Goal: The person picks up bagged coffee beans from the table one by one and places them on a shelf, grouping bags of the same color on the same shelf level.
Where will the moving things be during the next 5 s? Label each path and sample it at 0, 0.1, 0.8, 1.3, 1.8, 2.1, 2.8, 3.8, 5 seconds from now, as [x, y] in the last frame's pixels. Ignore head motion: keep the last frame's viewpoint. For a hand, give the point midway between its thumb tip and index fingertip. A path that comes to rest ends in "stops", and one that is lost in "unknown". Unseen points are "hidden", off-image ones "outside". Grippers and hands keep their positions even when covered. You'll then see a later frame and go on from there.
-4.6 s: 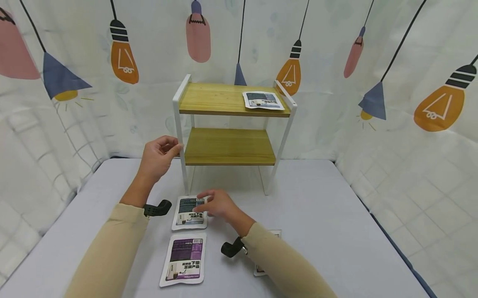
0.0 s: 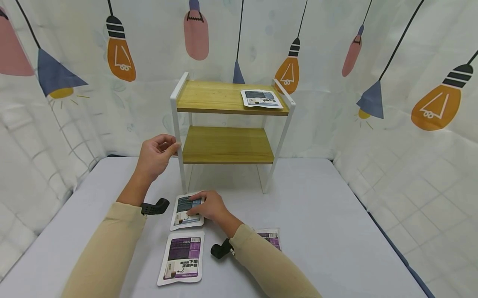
white coffee bag with blue label: [187, 210] [188, 210] [188, 211] [189, 210] [191, 212] [192, 212] [196, 209] [201, 207] [204, 200]
right hand: [179, 209] [178, 209] [179, 209] [180, 208] [181, 209] [182, 209] [186, 207] [192, 204] [196, 198]

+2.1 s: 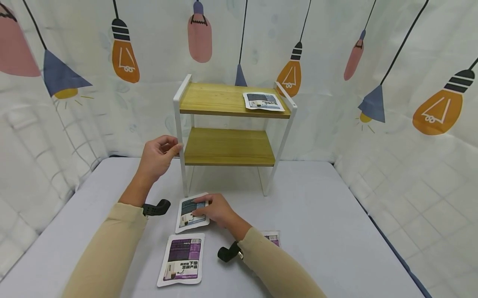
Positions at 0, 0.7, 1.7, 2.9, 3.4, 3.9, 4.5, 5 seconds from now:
white coffee bag with blue label: [193, 213] [197, 210] [202, 208] [205, 201] [206, 195] [207, 187] [208, 180] [210, 173]
right hand: [183, 210] [188, 208] [193, 205] [198, 199] [199, 193] [201, 185] [203, 177] [204, 170]

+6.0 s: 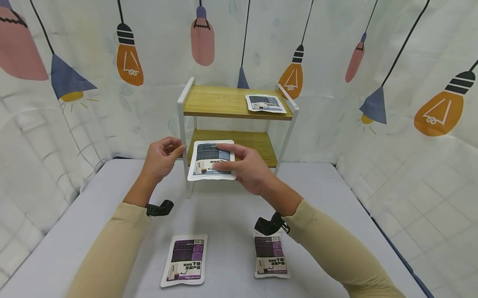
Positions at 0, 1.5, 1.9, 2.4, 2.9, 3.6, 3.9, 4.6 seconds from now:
white coffee bag with blue label: [212, 160] [213, 133] [213, 128] [212, 124] [211, 120] [212, 117] stops
right hand: [207, 156] [208, 127] [207, 122] [207, 116] stops

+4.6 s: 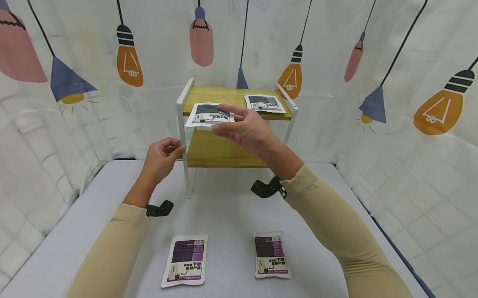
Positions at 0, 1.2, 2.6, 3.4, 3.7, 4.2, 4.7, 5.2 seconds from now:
white coffee bag with blue label: [211, 114] [211, 110] [211, 105] [211, 102] stops
right hand: [207, 114] [208, 110] [207, 107] stops

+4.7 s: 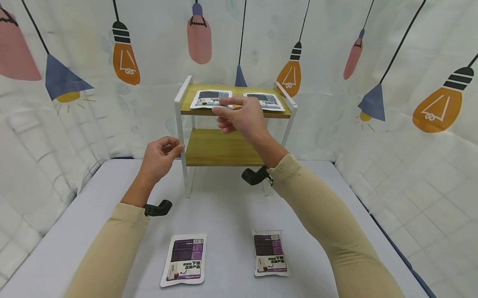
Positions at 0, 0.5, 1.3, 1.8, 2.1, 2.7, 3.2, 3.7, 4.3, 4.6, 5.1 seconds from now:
right hand: [206, 104] [205, 104] [206, 105] [212, 120] [217, 133] [228, 152] [239, 172] [247, 188] [255, 211] [257, 219] [259, 230]

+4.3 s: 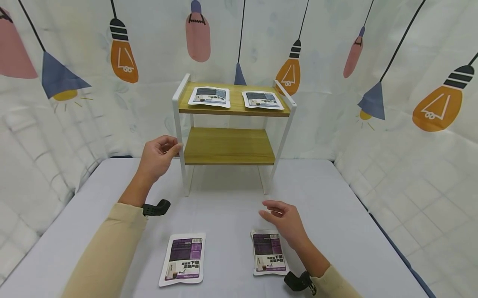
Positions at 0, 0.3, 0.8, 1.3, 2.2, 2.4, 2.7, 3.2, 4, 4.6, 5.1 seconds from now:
white coffee bag with purple label: [268, 252] [268, 252] [268, 252] [268, 252] [268, 252] [268, 252] [268, 252] [267, 251] [265, 250] [261, 246] [258, 242]
right hand: [254, 210] [256, 218] [258, 229] [261, 241] [258, 252] [258, 253] [258, 253] [257, 254] [255, 253] [250, 247] [249, 242]

